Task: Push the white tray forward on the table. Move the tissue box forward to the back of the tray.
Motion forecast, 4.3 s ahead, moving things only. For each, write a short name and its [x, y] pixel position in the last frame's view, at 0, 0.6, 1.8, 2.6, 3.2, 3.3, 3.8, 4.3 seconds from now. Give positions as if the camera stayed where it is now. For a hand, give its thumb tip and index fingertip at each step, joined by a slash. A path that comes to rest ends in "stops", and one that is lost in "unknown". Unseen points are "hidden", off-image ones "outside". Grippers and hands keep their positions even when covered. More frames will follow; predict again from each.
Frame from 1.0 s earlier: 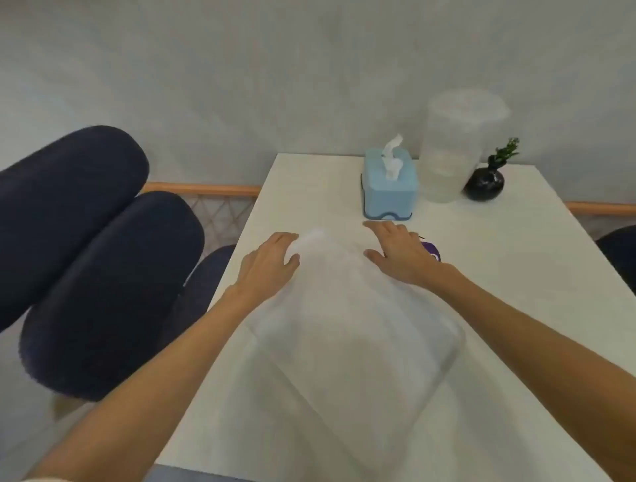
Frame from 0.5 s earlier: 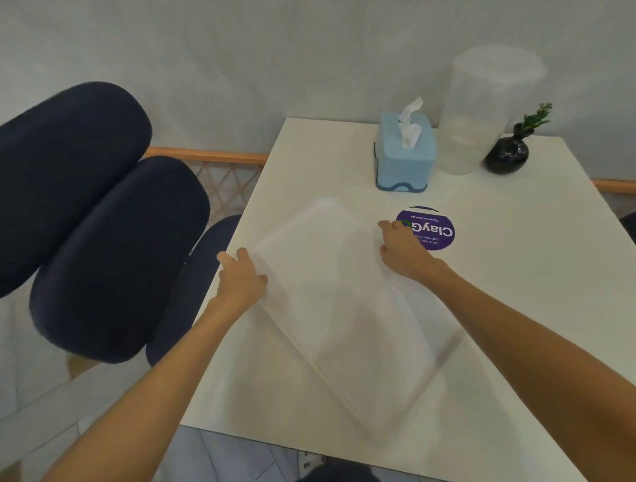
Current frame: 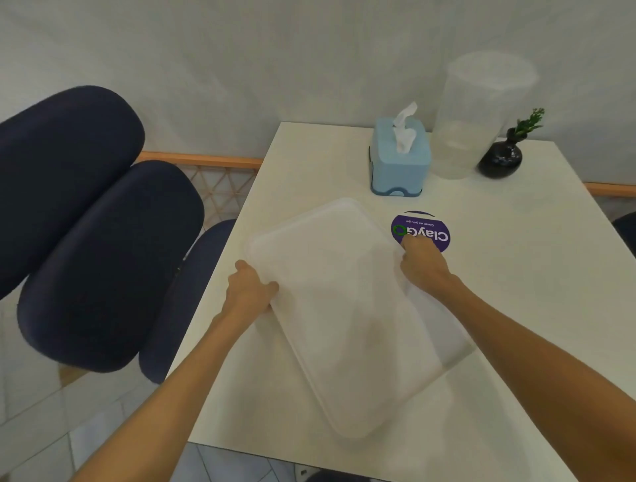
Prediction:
white rectangular tray: [351, 305] [313, 273] [303, 259] stops
light blue tissue box: [399, 157] [399, 157] [399, 157] [399, 157] [399, 151] [397, 149] [348, 130] [319, 132]
left hand: [274, 285]/[252, 275] [240, 238]/[243, 243] [245, 211]/[251, 212] [358, 120]/[352, 114] [382, 119]/[383, 126] [376, 117]/[376, 123] [321, 118]/[309, 118] [299, 123]/[283, 128]
right hand: [413, 258]/[410, 250] [385, 250]/[385, 245] [365, 246]/[370, 245] [404, 180]/[421, 173] [408, 165]/[420, 168] [412, 161]/[428, 161] [384, 116]/[385, 117] [349, 117]/[349, 118]

